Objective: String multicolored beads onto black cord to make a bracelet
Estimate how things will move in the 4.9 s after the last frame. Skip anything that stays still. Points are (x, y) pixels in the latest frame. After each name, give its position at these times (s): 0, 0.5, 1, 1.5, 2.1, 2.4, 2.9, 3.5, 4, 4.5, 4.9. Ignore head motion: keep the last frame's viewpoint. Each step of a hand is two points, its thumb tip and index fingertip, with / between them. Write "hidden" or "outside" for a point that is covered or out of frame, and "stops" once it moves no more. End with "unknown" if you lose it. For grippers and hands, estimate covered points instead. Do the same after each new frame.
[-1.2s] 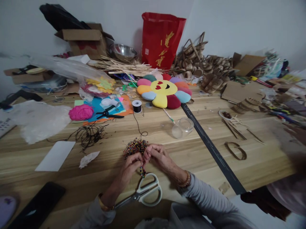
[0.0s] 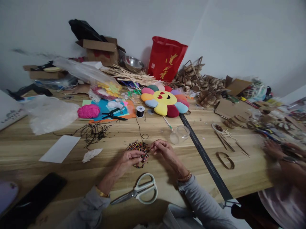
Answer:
white-handled scissors: (139, 191) (139, 191) (135, 194) (164, 170) (153, 160) (148, 159) (148, 160) (147, 160) (148, 160) (147, 158) (146, 157)
beaded bracelet: (142, 159) (136, 156) (135, 156) (132, 152) stops
left hand: (144, 161)/(145, 155) (138, 152)/(140, 150) (139, 153)/(138, 152) (133, 148)/(132, 148) (135, 148)/(134, 148) (136, 150)/(134, 150) (136, 151)/(135, 151) (136, 151)/(136, 152) (137, 151)/(137, 152) (135, 148)/(133, 148) (138, 151)/(136, 151)
right hand: (156, 143)/(153, 148) (152, 173)/(149, 172) (146, 195)/(132, 187) (167, 184)/(156, 163) (151, 168)/(146, 156) (145, 169)/(142, 156) (145, 167)/(143, 155) (145, 166)/(142, 159) (147, 164)/(143, 160) (148, 164)/(145, 151) (147, 162)/(144, 150)

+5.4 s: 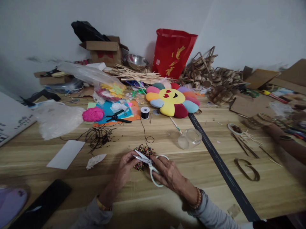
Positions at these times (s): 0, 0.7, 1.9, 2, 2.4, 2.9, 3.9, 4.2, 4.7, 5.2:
white-handled scissors: (152, 165) (140, 162) (154, 146) (156, 145) (169, 145) stops
beaded bracelet: (136, 160) (132, 158) (124, 151) (126, 151) (136, 156) (146, 153) (161, 157) (162, 158) (161, 158) (157, 156)
white paper sheet: (66, 154) (66, 154) (66, 154) (66, 154) (66, 154) (66, 154) (70, 152) (70, 151) (73, 151) (66, 155)
left hand: (142, 159)/(141, 159) (135, 153)/(134, 151) (124, 146)/(124, 145) (127, 148)/(127, 146) (136, 154)/(136, 151) (146, 158)/(145, 154) (63, 156)/(64, 157) (63, 155)/(64, 158) (71, 149)/(70, 150) (119, 144)/(122, 139)
right hand: (152, 172)/(149, 158) (145, 166)/(141, 152) (157, 147)/(158, 144) (159, 147)/(160, 144) (157, 152)/(154, 144) (152, 156)/(151, 157) (164, 157)/(161, 157) (165, 157)/(161, 156) (165, 156)/(161, 156) (160, 156)/(156, 156)

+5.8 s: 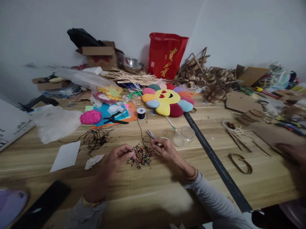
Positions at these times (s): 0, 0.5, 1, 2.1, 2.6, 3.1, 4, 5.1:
beaded bracelet: (133, 155) (108, 144) (105, 144) (121, 151) (127, 151) (131, 157) (177, 160) (171, 158)
length of black cord: (144, 137) (140, 130) (140, 129) (138, 133) (138, 137) (142, 136) (145, 132) (139, 140)
left hand: (135, 154)/(133, 156) (109, 142)/(110, 141) (104, 138)/(104, 140) (124, 142)/(124, 147) (133, 146)/(132, 150) (135, 152)/(134, 158) (179, 160)/(181, 162) (142, 148)/(142, 156)
right hand: (152, 146)/(150, 145) (144, 141)/(141, 143) (145, 141)/(144, 143) (146, 145)/(147, 147) (143, 157)/(142, 158) (150, 154)/(149, 154) (152, 137)/(148, 141) (144, 140)/(142, 139)

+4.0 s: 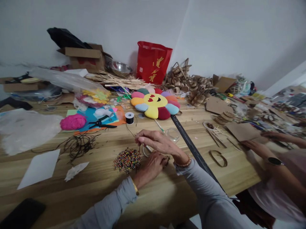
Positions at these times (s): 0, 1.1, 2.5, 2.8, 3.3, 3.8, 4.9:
white-handled scissors: (147, 149) (147, 149) (131, 200) stops
spool of black cord: (130, 118) (130, 118) (130, 118) (130, 118) (130, 118) (127, 116) (126, 125)
length of black cord: (133, 134) (127, 143) (111, 135) (110, 135) (109, 137) (102, 135) hidden
pile of multicolored beads: (127, 160) (127, 160) (127, 160) (124, 161) (121, 163) (127, 160) (127, 160)
left hand: (167, 161)/(169, 162) (130, 151)/(131, 159) (98, 140)/(103, 142) (100, 139)/(105, 141) (100, 143)/(105, 145) (95, 146)/(103, 149) unknown
right hand: (140, 139)/(136, 143) (132, 143)/(130, 142) (133, 200)/(131, 184) (131, 186)/(126, 156) (119, 174)/(116, 152) (121, 120)/(128, 110) (138, 125)/(136, 117)

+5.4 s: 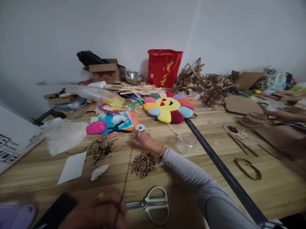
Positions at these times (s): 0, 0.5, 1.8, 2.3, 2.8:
spool of black cord: (140, 129) (141, 130) (145, 129) (149, 131) (143, 130)
length of black cord: (128, 169) (166, 179) (168, 161) (158, 178) (158, 178)
right hand: (132, 141)/(135, 136) (145, 141)/(145, 141) (177, 167)/(177, 170) unknown

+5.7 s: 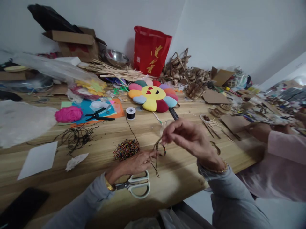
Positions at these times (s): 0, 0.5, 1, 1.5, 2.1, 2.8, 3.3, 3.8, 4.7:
length of black cord: (156, 158) (161, 114) (175, 123) (154, 134) (145, 136) (139, 132) (137, 130) (142, 131) (141, 131)
left hand: (149, 164)/(163, 158) (153, 137)/(155, 141) (141, 106)/(143, 114) (143, 122)/(146, 113) (143, 139)/(140, 141) (131, 147)/(130, 151) (130, 147)/(130, 151) (132, 151)/(132, 155) (130, 151)/(131, 155)
right hand: (171, 137)/(169, 138) (212, 71)/(209, 60) (242, 133)/(232, 124) (184, 124)/(174, 125) (153, 124)/(144, 129) (145, 137)/(140, 133) (147, 137)/(142, 130) (136, 153)/(130, 150) (136, 152)/(132, 150)

